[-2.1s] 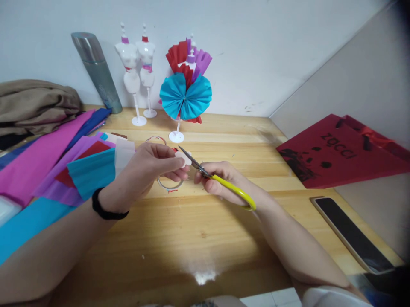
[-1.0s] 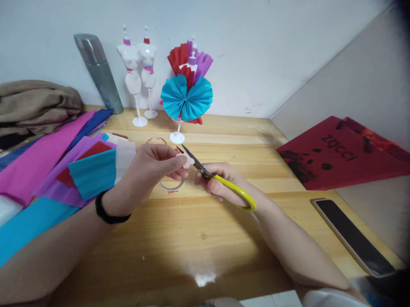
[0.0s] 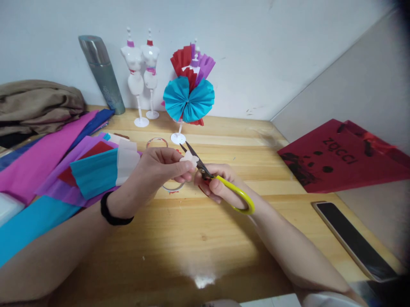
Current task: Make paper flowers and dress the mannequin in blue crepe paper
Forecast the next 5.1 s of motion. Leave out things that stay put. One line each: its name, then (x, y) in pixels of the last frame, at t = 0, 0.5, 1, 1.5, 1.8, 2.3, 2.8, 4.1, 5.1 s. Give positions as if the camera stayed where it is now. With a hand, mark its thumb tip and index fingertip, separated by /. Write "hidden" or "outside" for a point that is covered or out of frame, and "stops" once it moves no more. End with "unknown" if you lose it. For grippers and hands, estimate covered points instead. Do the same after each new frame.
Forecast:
left hand: (199, 169)/(190, 170) (198, 165)/(191, 170) (199, 167)/(188, 169) (199, 168)/(187, 168) (196, 166)/(185, 167) (194, 162)/(184, 165) (198, 159)/(193, 164) (193, 157)/(186, 166) (194, 158)/(185, 167)
right hand: (211, 183)/(204, 190) (210, 183)/(200, 190) (210, 182)/(203, 190) (211, 181)/(206, 189) (210, 181)/(206, 190) (210, 181)/(208, 190) (207, 183)/(204, 189) (199, 188)/(196, 188) (197, 187)/(195, 186)

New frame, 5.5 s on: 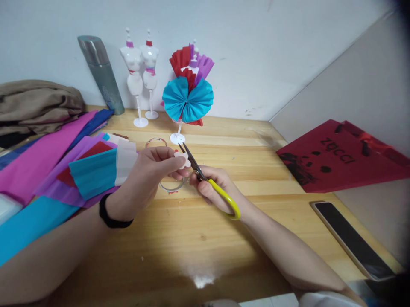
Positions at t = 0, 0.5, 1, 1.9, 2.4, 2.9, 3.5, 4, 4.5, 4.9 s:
yellow and red handled scissors: (203, 177) (203, 177) (203, 177) (203, 178) (202, 179) (218, 164) (216, 166) (222, 160) (214, 162) (214, 165)
small white paper flower: (183, 159) (182, 158) (181, 156) (179, 154) (177, 153) (180, 156) (194, 178) (198, 175) (195, 176) (195, 176)
left hand: (193, 158)/(184, 166) (192, 157)/(182, 165) (190, 156)/(183, 164) (191, 152)/(181, 159) (187, 150)/(178, 157) (191, 155)/(180, 159) (204, 181)/(195, 185) (205, 169)/(198, 177) (202, 175)/(193, 184) (203, 177)/(195, 181)
right hand: (196, 185)/(194, 187) (197, 184)/(196, 190) (197, 183)/(198, 191) (195, 185)/(199, 192) (195, 186)/(200, 195) (200, 167)/(203, 168) (192, 181)/(202, 165) (200, 171)/(208, 160) (195, 175)/(202, 165) (193, 177)/(201, 168)

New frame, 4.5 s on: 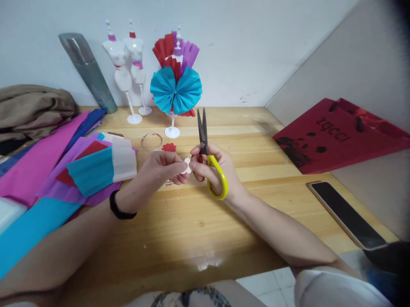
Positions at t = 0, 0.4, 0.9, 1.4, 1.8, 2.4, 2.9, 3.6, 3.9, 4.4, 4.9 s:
yellow and red handled scissors: (204, 151) (204, 154) (209, 152) (207, 154) (213, 149) (213, 151) (214, 151) (204, 156) (211, 152) (194, 164) (192, 170)
small white paper flower: (187, 165) (187, 166) (186, 161) (187, 170) (190, 165) (188, 164) (189, 167) (184, 158) (184, 159) (180, 154) (175, 152)
left hand: (193, 164)/(186, 174) (194, 166)/(187, 170) (193, 164)/(190, 172) (193, 172)/(187, 179) (196, 159)/(193, 175) (192, 163)/(190, 174) (193, 165)/(192, 178) (191, 158)/(184, 170) (190, 159)/(183, 172) (185, 152)/(182, 163) (181, 152)/(176, 162)
right hand: (186, 165)/(193, 155) (185, 167)/(193, 157) (186, 165)/(197, 155) (186, 167)/(196, 155) (192, 160)/(201, 151) (190, 163)/(198, 153) (190, 165)/(198, 153) (198, 164)/(191, 161) (186, 166)/(192, 153) (193, 171)/(179, 170) (187, 181)/(179, 177)

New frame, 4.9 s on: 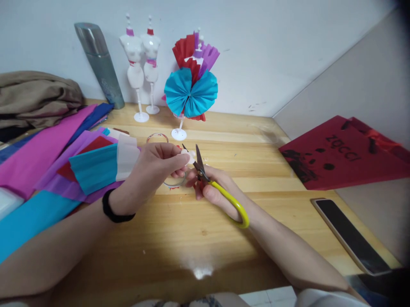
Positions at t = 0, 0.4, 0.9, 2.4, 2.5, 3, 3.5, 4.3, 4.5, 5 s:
right hand: (203, 190)/(188, 182) (200, 191)/(191, 185) (198, 192)/(191, 187) (197, 186)/(192, 187) (196, 185)/(191, 186) (195, 187)/(191, 186) (196, 183)/(196, 190) (201, 184)/(199, 191) (202, 184)/(198, 191) (198, 188)/(198, 190)

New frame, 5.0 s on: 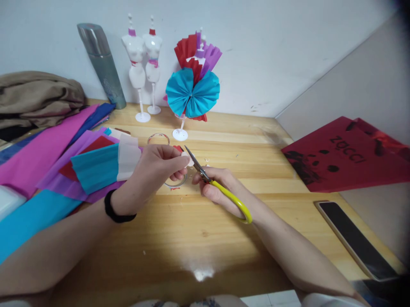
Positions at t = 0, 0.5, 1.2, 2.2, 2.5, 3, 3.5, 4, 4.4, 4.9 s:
left hand: (193, 159)/(187, 169) (193, 160)/(188, 170) (197, 158)/(190, 168) (193, 162)/(183, 172) (192, 162)/(184, 171) (195, 160)/(189, 170) (200, 160)/(193, 174) (201, 163)/(192, 175) stops
right hand: (200, 190)/(199, 191) (199, 188)/(200, 192) (202, 182)/(200, 189) (200, 192)/(196, 191) (198, 190)/(197, 190) (202, 185)/(200, 190) (205, 183)/(193, 188) (205, 183)/(189, 186) (205, 182)/(194, 189) (205, 182)/(192, 188)

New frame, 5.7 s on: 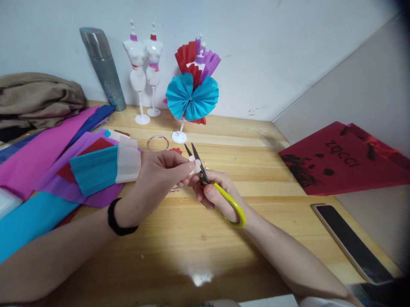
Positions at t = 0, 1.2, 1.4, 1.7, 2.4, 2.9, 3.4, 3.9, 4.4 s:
small white paper flower: (195, 165) (195, 165) (195, 165) (194, 164) (191, 163) (190, 162) (189, 160) (188, 159) (186, 159)
left hand: (197, 166)/(192, 176) (197, 167)/(191, 175) (198, 167)/(190, 175) (195, 166)/(188, 173) (199, 166)/(193, 176) (196, 166)/(186, 175) (195, 165)/(186, 174) stops

